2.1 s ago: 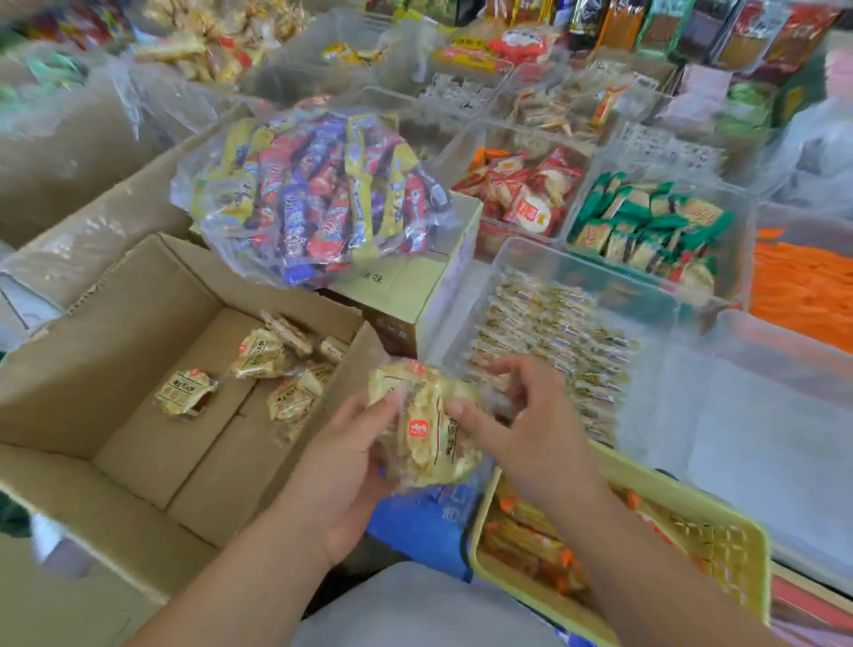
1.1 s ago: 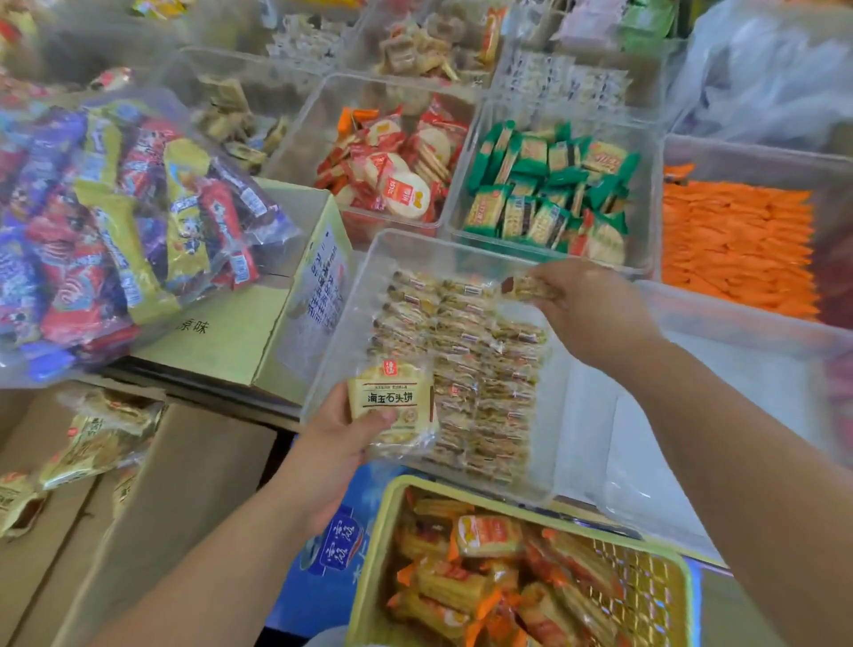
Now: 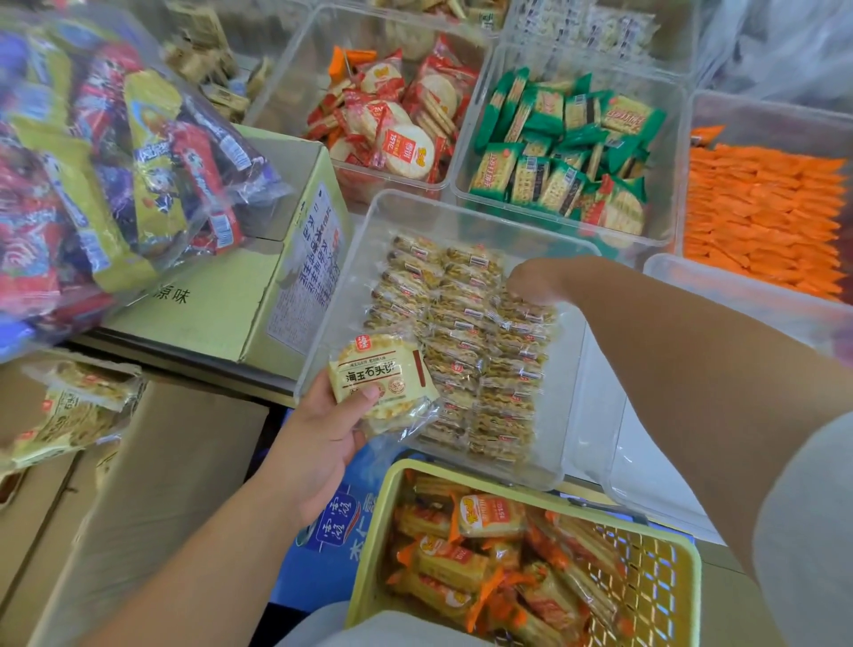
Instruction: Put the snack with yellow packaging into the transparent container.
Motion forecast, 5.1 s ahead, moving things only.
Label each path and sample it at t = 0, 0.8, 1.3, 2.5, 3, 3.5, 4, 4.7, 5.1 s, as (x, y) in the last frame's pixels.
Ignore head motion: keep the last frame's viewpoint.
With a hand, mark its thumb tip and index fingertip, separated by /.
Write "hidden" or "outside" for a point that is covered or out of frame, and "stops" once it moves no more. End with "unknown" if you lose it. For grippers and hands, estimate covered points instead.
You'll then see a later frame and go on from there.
yellow wrapped cracker packet: (522, 304) (546, 310) (546, 310) hidden hidden hidden hidden hidden hidden
yellow wrapped cracker packet: (382, 380) (431, 420) (466, 429) (505, 269) (517, 275) stops
yellow wrapped cracker packet: hidden hidden (409, 414) (362, 373) (367, 374) (365, 371) (359, 365) (341, 356) (362, 347)
left hand: (376, 392)/(374, 362) (451, 460)/(432, 376) (446, 465)/(428, 374) (369, 361)/(369, 341) (368, 361)/(372, 347) (368, 359)/(372, 339) (357, 358)/(357, 337) (333, 343)/(331, 319) (336, 423)/(324, 367)
right hand: (515, 276)/(524, 282) (467, 365)/(410, 388) (444, 412)/(431, 388) (524, 287)/(520, 260) (473, 299)/(529, 257) (470, 288)/(528, 260) (476, 296)/(535, 267) (377, 344)/(394, 327) (382, 372)/(365, 328)

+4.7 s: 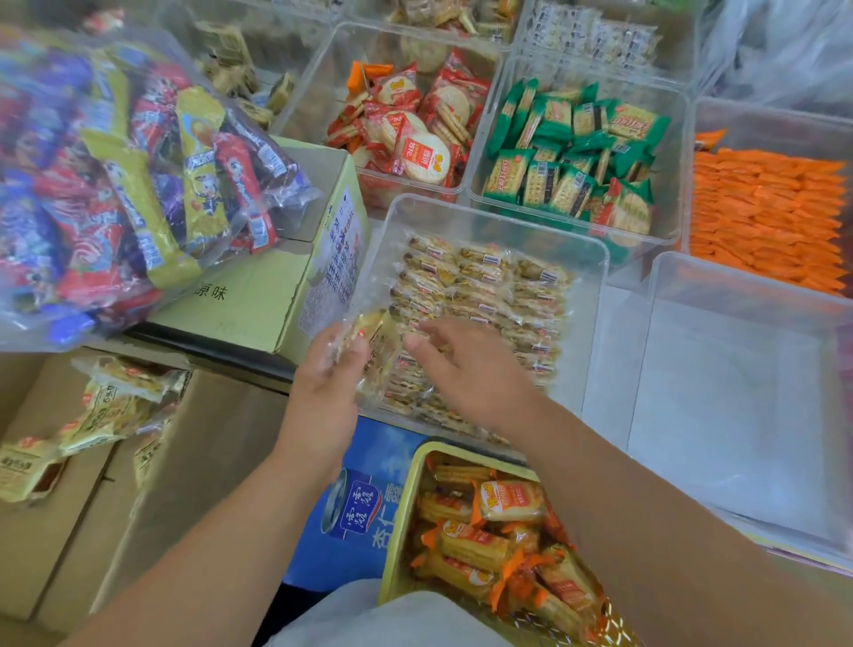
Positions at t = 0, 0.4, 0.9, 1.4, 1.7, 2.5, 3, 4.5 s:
yellow wrapped cracker packet: (369, 347) (387, 340) (356, 378) (376, 380) stops
yellow wrapped cracker packet: (27, 470) (27, 470) (27, 470) (27, 470) (35, 461) (63, 483) (138, 433) (67, 580)
yellow wrapped cracker packet: (107, 418) (107, 418) (107, 418) (107, 418) (107, 418) (107, 418) (101, 466) hidden
left hand: (364, 333)/(361, 312) (364, 410)/(352, 358) (337, 464)/(313, 401) (66, 545)/(32, 533) outside (15, 511)/(6, 479) (105, 462)/(102, 412) outside/(0, 533)
right hand: (406, 334)/(416, 321) (407, 361)/(391, 321) (375, 418)/(361, 366) (71, 549)/(118, 477) (13, 571)/(94, 507) (49, 554)/(121, 518) (44, 553)/(119, 521) (53, 577)/(55, 523)

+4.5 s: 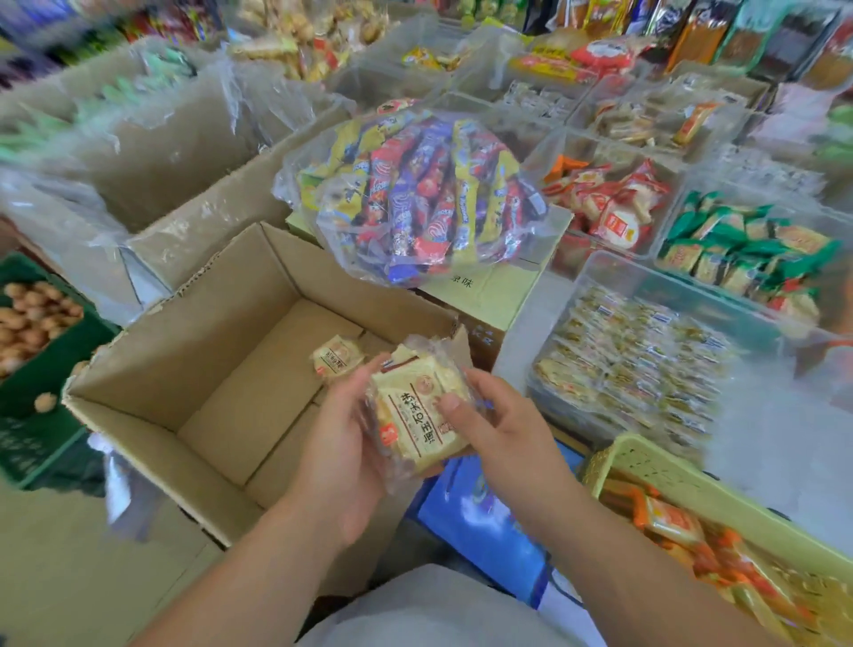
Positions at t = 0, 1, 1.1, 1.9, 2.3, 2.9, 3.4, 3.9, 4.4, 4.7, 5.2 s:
yellow wrapped cracker packet: (416, 414) (569, 396) (604, 376) (557, 374) (567, 370) hidden hidden hidden hidden hidden hidden
yellow wrapped cracker packet: hidden (521, 381) (526, 378) (497, 374) (514, 370) (585, 351) (569, 355) (607, 347) hidden hidden hidden
yellow wrapped cracker packet: hidden hidden hidden hidden hidden (530, 388) (511, 384) (522, 386) (634, 350) (633, 318) (578, 342)
left hand: (379, 366)/(418, 361) (513, 376)/(516, 364) (500, 371)/(506, 356) (467, 371)/(472, 350) (482, 367)/(489, 345) (496, 369)/(515, 380) (476, 391)/(494, 385) (496, 395)/(484, 348) (621, 352)/(607, 324) (568, 379)/(518, 346) (561, 383)/(529, 347)
right hand: (443, 396)/(437, 369) (576, 413)/(570, 365) (596, 389)/(593, 352) (561, 375)/(558, 357) (579, 354)/(584, 332) (598, 375)/(591, 334) (559, 357)/(569, 344) (573, 390)/(560, 346) (628, 370)/(626, 333) (633, 328)/(638, 328) (567, 349)/(575, 337)

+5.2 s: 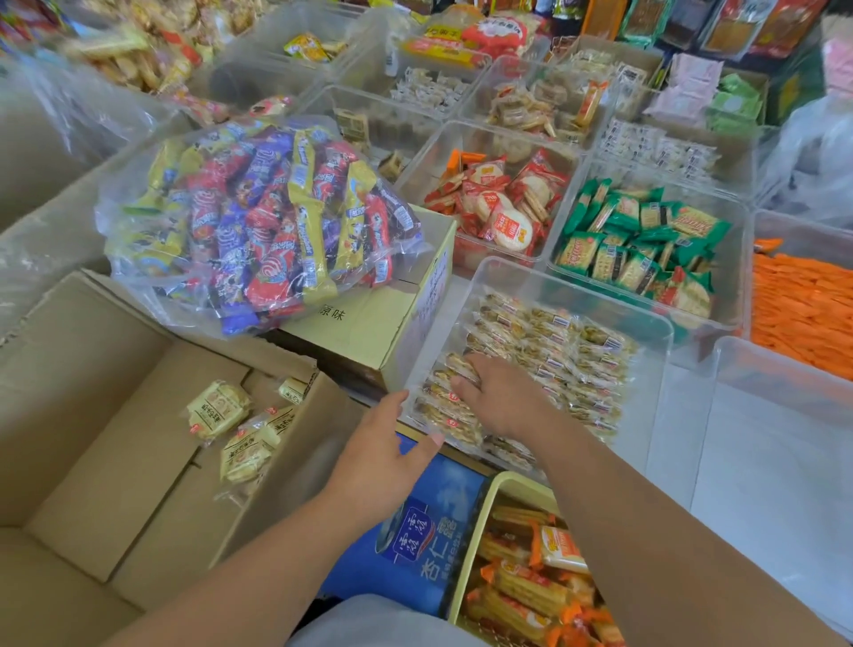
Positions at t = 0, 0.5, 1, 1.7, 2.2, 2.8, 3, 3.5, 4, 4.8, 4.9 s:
yellow wrapped cracker packet: (462, 370) (442, 380) hidden hidden hidden hidden hidden hidden hidden hidden hidden
yellow wrapped cracker packet: (217, 408) (217, 408) (233, 403) (264, 448) (268, 458) (173, 436) (106, 433) (284, 450) (417, 441) (518, 325) (490, 336)
yellow wrapped cracker packet: hidden hidden (188, 451) hidden hidden hidden hidden hidden (386, 489) (358, 410) (353, 413)
yellow wrapped cracker packet: hidden hidden (191, 504) (191, 504) (191, 504) (131, 507) (57, 535) (252, 597) (324, 510) (394, 424) (387, 425)
left hand: (436, 427)/(407, 384) (241, 437)/(219, 415) (228, 401)/(197, 384) (258, 441)/(251, 449) (270, 460)/(255, 460) (184, 444)/(164, 435) (112, 449)/(120, 420) (289, 466)/(302, 416) (341, 396)/(411, 408) (345, 404)/(358, 382) (342, 409)/(350, 388)
right hand: (453, 378)/(468, 358) (254, 467)/(261, 432) (246, 468)/(256, 443) (243, 465)/(255, 437) (252, 465)/(258, 434) (246, 465)/(255, 430) (241, 478)/(240, 394) (333, 529)/(280, 437) (416, 501)/(433, 436) (523, 322)/(531, 325) (495, 340)/(502, 333)

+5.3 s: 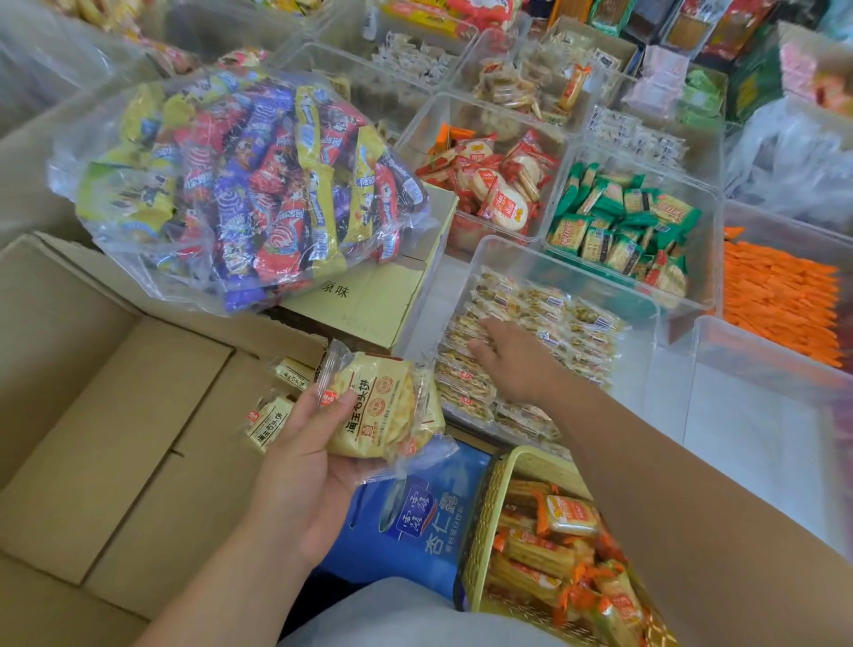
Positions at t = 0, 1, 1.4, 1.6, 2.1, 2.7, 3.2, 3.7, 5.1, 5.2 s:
yellow wrapped cracker packet: (471, 334) (496, 341) hidden hidden hidden hidden hidden hidden hidden hidden
yellow wrapped cracker packet: (373, 404) (445, 433) (476, 394) (523, 374) (503, 306) (476, 321) (503, 312) hidden hidden hidden
yellow wrapped cracker packet: (424, 419) (429, 424) (431, 427) (410, 405) (384, 409) (383, 415) (422, 386) (542, 352) (478, 294) (478, 294)
left hand: (358, 401)/(365, 375) (367, 386)/(423, 387) (412, 428)/(407, 386) (376, 414)/(372, 368) (350, 417)/(346, 374) (350, 419)/(345, 375) (391, 384)/(381, 344) (462, 358)/(443, 336) (456, 393)/(408, 357) (444, 401)/(426, 366)
right hand: (472, 342)/(482, 321) (406, 482)/(441, 370) (469, 424)/(468, 364) (536, 391)/(531, 364) (521, 321)/(516, 298) (483, 318)/(478, 304) (471, 401)/(457, 336) (550, 370)/(545, 339) (467, 294)/(471, 271) (452, 290)/(459, 261)

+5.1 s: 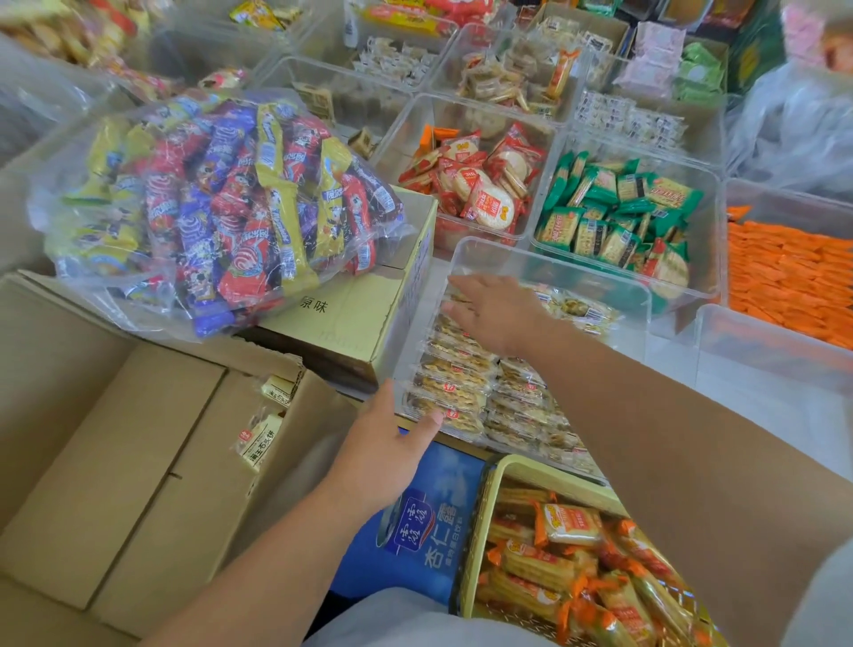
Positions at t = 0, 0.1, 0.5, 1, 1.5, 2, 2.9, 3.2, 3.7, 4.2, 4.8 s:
yellow wrapped cracker packet: (277, 391) (277, 391) (277, 391) (278, 398) (285, 417) (269, 425) (402, 426) (524, 403) (542, 259) (469, 284) (487, 272)
yellow wrapped cracker packet: (260, 439) (260, 439) (260, 439) (260, 439) (260, 439) (239, 476) (346, 539) (515, 436) (445, 345) (392, 324) (434, 296)
left hand: (436, 404)/(390, 368) (416, 416)/(400, 379) (233, 405)/(219, 405) (279, 372)/(280, 388) (280, 399)/(276, 394) (267, 442)/(263, 416) (412, 491)/(402, 381) (453, 429)/(474, 351) (395, 371)/(379, 329) (362, 363)/(342, 310) (414, 346)/(379, 282)
right hand: (448, 300)/(454, 275) (428, 298)/(437, 267) (278, 471)/(257, 432) (277, 473)/(253, 437) (286, 475)/(256, 437) (292, 475)/(252, 440) (346, 461)/(374, 361) (534, 398)/(519, 355) (554, 258)/(537, 257) (477, 291)/(468, 275) (459, 321)/(451, 298)

